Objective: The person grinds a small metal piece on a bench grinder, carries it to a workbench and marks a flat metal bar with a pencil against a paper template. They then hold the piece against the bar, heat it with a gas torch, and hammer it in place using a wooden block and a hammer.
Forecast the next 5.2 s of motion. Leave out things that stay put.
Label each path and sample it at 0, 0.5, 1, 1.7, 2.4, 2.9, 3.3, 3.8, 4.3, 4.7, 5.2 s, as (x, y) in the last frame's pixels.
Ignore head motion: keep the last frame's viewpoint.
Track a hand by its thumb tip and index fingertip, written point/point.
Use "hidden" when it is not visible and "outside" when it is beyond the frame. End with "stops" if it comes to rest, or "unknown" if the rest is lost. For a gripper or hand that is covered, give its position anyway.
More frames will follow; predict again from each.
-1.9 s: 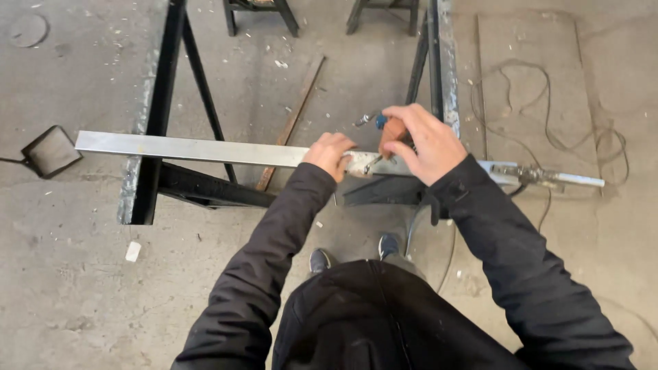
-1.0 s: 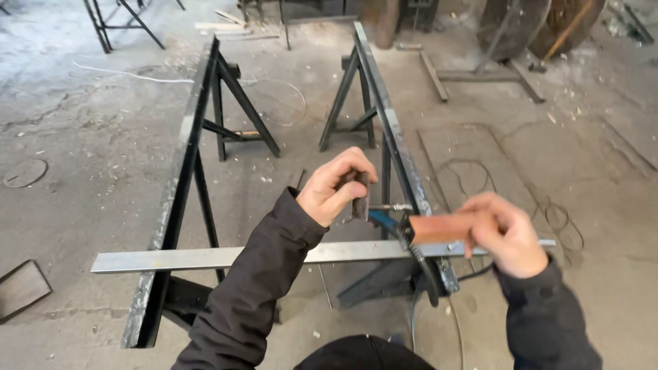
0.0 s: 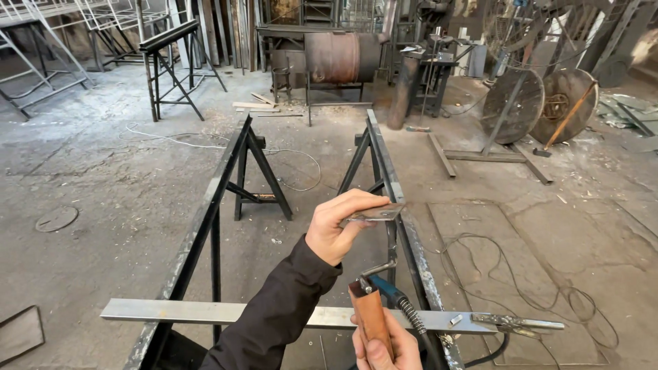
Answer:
wooden-handled tool with bent rod and metal plate: (367, 298) (371, 298) (414, 258) (413, 262) (403, 277) (398, 347) (385, 346) (379, 348) (381, 351) (383, 349) (391, 344)
left hand: (370, 227)/(384, 203) (378, 220)/(398, 203) (389, 195)/(403, 175) (391, 191)/(396, 189) (380, 206)/(389, 202) (388, 291)/(401, 277) (355, 350)/(353, 346) (342, 359)/(343, 355) stops
right hand: (371, 340)/(354, 314) (354, 325)/(350, 296) (391, 259)/(395, 238) (400, 259)/(397, 237) (385, 274)/(385, 251) (389, 335)/(395, 324) (374, 348)/(385, 344) (370, 351)/(382, 347) (369, 348)/(385, 350) (369, 345)/(389, 347) (373, 331)/(395, 337)

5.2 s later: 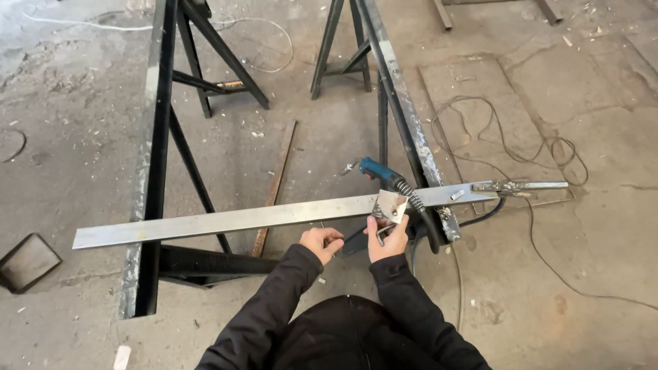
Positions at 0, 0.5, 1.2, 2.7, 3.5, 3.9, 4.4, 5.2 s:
wooden-handled tool with bent rod and metal plate: (385, 224) (378, 213) (388, 178) (366, 233) (370, 217) (378, 152) (393, 147) (407, 147)
left hand: (340, 244)/(342, 239) (375, 260)/(367, 238) (390, 220)/(387, 208) (340, 257)/(336, 233) (367, 255)/(359, 219) (372, 206)/(378, 173) (391, 208)/(392, 175) (413, 199)/(380, 147)
right hand: (366, 215)/(388, 217) (349, 208)/(387, 198) (371, 173)/(406, 157) (346, 234)/(369, 232) (342, 219)/(375, 214) (353, 152)/(393, 136) (364, 148)/(409, 106) (458, 132)/(387, 57)

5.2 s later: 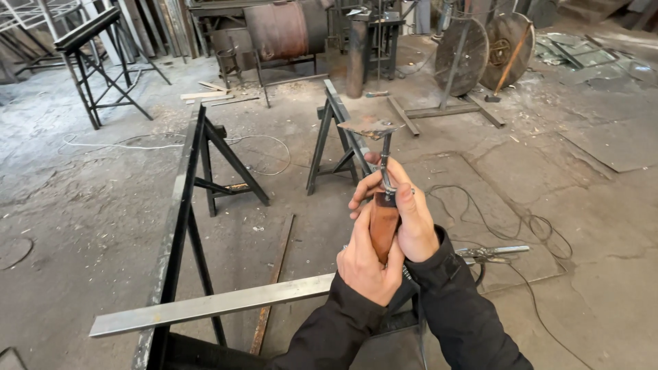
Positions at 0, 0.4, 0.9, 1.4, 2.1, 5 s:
wooden-handled tool with bent rod and metal plate: (386, 203) (386, 226) (366, 320) (360, 310) (380, 287) outside
left hand: (396, 242)/(369, 206) (399, 265)/(376, 228) (361, 350)/(363, 326) (339, 310)/(346, 296) (389, 299)/(388, 286) outside
right hand: (407, 186)/(367, 155) (382, 226)/(379, 194) (370, 315)/(372, 305) (365, 305)/(361, 299) (401, 310)/(392, 303) outside

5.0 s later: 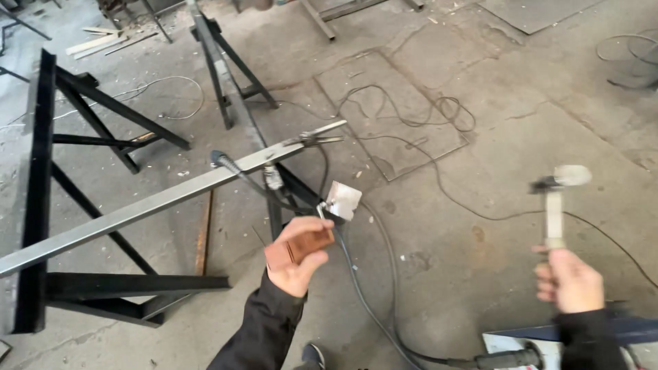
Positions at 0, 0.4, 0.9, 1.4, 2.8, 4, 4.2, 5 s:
wooden-handled tool with bent rod and metal plate: (315, 239) (169, 188) (147, 145) (116, 172) (152, 179) (160, 179) stops
metal hammer: (554, 218) (342, 213) (250, 123) (191, 175) (192, 200) (194, 209) (190, 210) (181, 209)
left hand: (331, 257)/(324, 233) (186, 192)/(180, 176) (160, 138)/(160, 141) (134, 167)/(130, 172) (168, 176)/(162, 181) (172, 184)/(170, 187) stops
right hand: (563, 255)/(544, 252) (351, 238)/(336, 244) (245, 145)/(245, 153) (189, 195)/(190, 204) (193, 218)/(199, 233) (194, 230)/(194, 246) (191, 231)/(193, 248) (181, 232)/(180, 248)

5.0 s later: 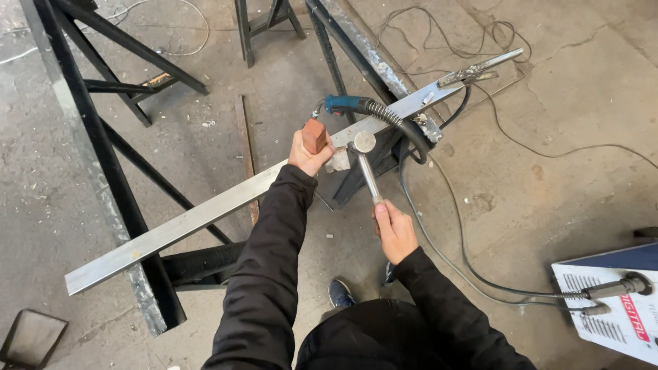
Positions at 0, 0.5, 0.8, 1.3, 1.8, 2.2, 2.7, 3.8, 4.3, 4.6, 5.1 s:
wooden-handled tool with bent rod and metal plate: (318, 142) (311, 138) (316, 139) (298, 117) (283, 74) (280, 44) (311, 77) (322, 133) stops
metal hammer: (368, 177) (368, 176) (362, 184) (397, 190) (387, 193) (388, 194) (399, 198) (374, 197) (368, 201) (366, 204) (375, 201)
left hand: (335, 149)/(331, 153) (329, 148)/(327, 151) (331, 146)/(329, 147) (318, 99)/(312, 120) (289, 14)/(299, 44) outside/(299, 10) (328, 82)/(323, 88) (334, 146)/(329, 142) (335, 146)/(331, 140) (337, 146)/(331, 133) (336, 145)/(333, 134)
right hand: (381, 206)/(374, 223) (379, 206)/(374, 222) (375, 210)/(374, 227) (406, 218)/(396, 235) (397, 223)/(391, 239) (399, 222)/(391, 237) (407, 229)/(397, 233) (385, 226)/(387, 215) (383, 226)/(384, 210) (380, 234)/(381, 219) (385, 229)/(387, 214)

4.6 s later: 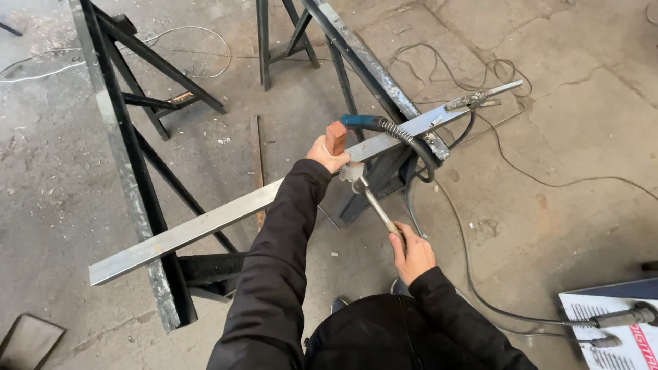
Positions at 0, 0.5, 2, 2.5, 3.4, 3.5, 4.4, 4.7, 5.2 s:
wooden-handled tool with bent rod and metal plate: (337, 144) (335, 143) (337, 144) (319, 126) (279, 58) (264, 62) (194, 93) (191, 107) (241, 146)
metal hammer: (378, 209) (386, 206) (379, 205) (423, 208) (411, 203) (416, 200) (416, 211) (414, 214) (445, 184)
left hand: (352, 155)/(346, 143) (351, 153)/(348, 144) (348, 152)/(346, 142) (339, 117)/(333, 130) (251, 14)/(280, 44) (228, 31)/(264, 45) (139, 92)/(194, 71) (135, 105)/(198, 82) (192, 149)/(252, 118)
right hand: (391, 236)/(392, 224) (396, 232)/(397, 219) (392, 231)/(394, 214) (426, 234)/(427, 222) (408, 234)/(414, 223) (408, 233)/(414, 223) (408, 242)/(410, 232) (405, 245)/(408, 235) (396, 225)/(409, 231)

